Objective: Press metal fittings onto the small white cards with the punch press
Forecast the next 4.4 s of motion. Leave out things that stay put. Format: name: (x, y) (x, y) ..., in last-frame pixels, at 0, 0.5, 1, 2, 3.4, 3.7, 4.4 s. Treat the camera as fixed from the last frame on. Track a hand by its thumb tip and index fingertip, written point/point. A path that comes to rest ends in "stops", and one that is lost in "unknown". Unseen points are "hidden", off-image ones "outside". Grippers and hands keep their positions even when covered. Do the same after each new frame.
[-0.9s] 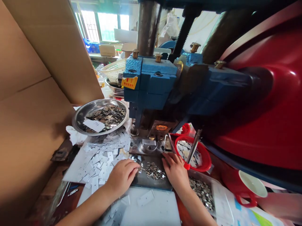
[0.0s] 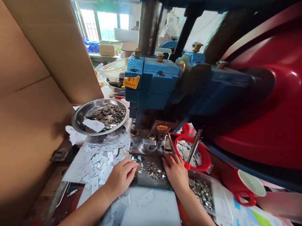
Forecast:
small white card: (149, 143) (149, 143) (149, 143) (150, 142) (149, 141) (181, 149) hidden
small white card: hidden hidden hidden hidden (125, 191) (131, 182) (141, 168)
left hand: (134, 167)/(140, 164) (134, 167)/(140, 163) (135, 149)/(139, 149) (145, 139)/(147, 138) (120, 202)/(124, 190) (127, 181)/(127, 184) (137, 165)/(138, 162)
right hand: (165, 157)/(163, 154) (167, 157)/(164, 156) (151, 142)/(150, 142) (151, 149)/(150, 143) (154, 143)/(155, 141) (184, 147)/(182, 145) (168, 165)/(164, 167)

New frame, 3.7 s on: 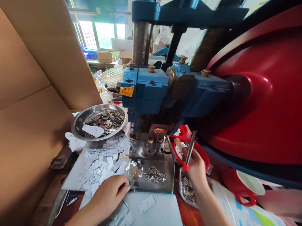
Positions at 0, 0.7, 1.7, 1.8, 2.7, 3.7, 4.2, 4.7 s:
small white card: (132, 187) (141, 172) (146, 167) (146, 167) (148, 144) hidden hidden (148, 145)
left hand: (127, 186)/(128, 189) (137, 169)/(138, 166) (139, 170)/(141, 161) (139, 170)/(142, 161) (145, 144)/(149, 141) (146, 144)/(150, 139) (146, 144)/(151, 140) (130, 161)/(134, 161)
right hand: (182, 148)/(180, 147) (168, 168)/(164, 170) (154, 169)/(149, 170) (155, 169)/(150, 169) (153, 143)/(152, 144) (152, 143)/(150, 142) (152, 144)/(149, 140) (163, 155)/(161, 152)

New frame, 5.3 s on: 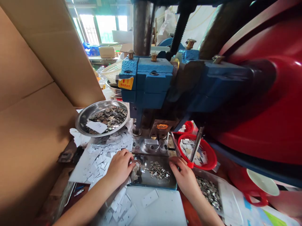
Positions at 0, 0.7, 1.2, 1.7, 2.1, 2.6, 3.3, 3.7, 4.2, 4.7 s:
left hand: (133, 162)/(133, 161) (134, 161)/(136, 159) (132, 161)/(135, 159) (132, 160)/(134, 159) (132, 160)/(135, 159) (132, 160)/(135, 159) (134, 157)/(138, 155) (140, 157)/(143, 158) (146, 141)/(148, 142) (145, 139)/(147, 139)
right hand: (171, 162)/(168, 160) (171, 159)/(166, 156) (170, 157)/(165, 151) (171, 159)/(165, 153) (171, 157)/(167, 154) (170, 156)/(168, 156) (156, 140)/(154, 142) (152, 148)/(151, 142) (159, 145)/(154, 141) (160, 146)/(152, 142)

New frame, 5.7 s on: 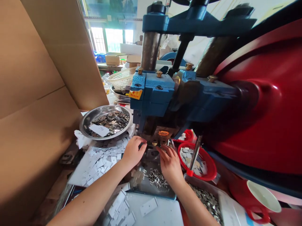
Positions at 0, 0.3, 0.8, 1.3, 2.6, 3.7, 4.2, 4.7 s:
left hand: (144, 144)/(146, 143) (148, 153)/(150, 149) (149, 153)/(151, 149) (150, 153)/(152, 149) (149, 152)/(152, 148) (149, 154)/(151, 149) (149, 155)/(151, 149) (129, 160)/(132, 153)
right hand: (162, 154)/(155, 147) (161, 155)/(153, 148) (160, 153)/(153, 148) (158, 152)/(152, 148) (158, 153)/(152, 149) (170, 164)/(165, 159) (169, 163)/(164, 159) unknown

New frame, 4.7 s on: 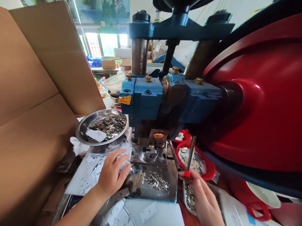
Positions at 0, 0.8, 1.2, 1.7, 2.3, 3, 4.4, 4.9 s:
small white card: (151, 151) (151, 151) (160, 150) hidden hidden hidden hidden hidden
small white card: hidden hidden outside (133, 191) (136, 187) (141, 172) (149, 150) (151, 149)
left hand: (127, 165)/(130, 157) outside/(127, 216) outside/(126, 222) (133, 192)/(133, 197) (135, 186)/(139, 181) (139, 177)/(142, 169) (146, 149)/(149, 148) (146, 148)/(148, 141)

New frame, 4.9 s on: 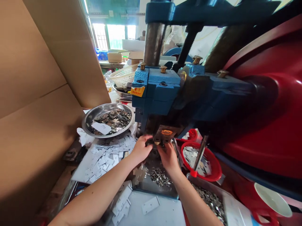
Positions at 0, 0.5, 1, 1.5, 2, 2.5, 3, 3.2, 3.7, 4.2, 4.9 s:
left hand: (150, 144)/(152, 137) (140, 182)/(139, 177) (140, 185)/(141, 186) (139, 186)/(143, 184) (137, 164)/(143, 164) (147, 143)/(150, 142) (150, 143)/(151, 143) (149, 144)/(150, 142) (142, 142)/(144, 139) (132, 168)/(134, 170) (147, 199)/(150, 200)
right hand: (159, 145)/(158, 144) (173, 164)/(170, 163) (171, 164)/(169, 163) (171, 161)/(168, 162) (155, 146)/(154, 146) (154, 152)/(153, 147) (158, 153)/(156, 147) (156, 153)/(155, 147) (182, 161)/(175, 158) (188, 165)/(177, 161) (188, 161)/(192, 155)

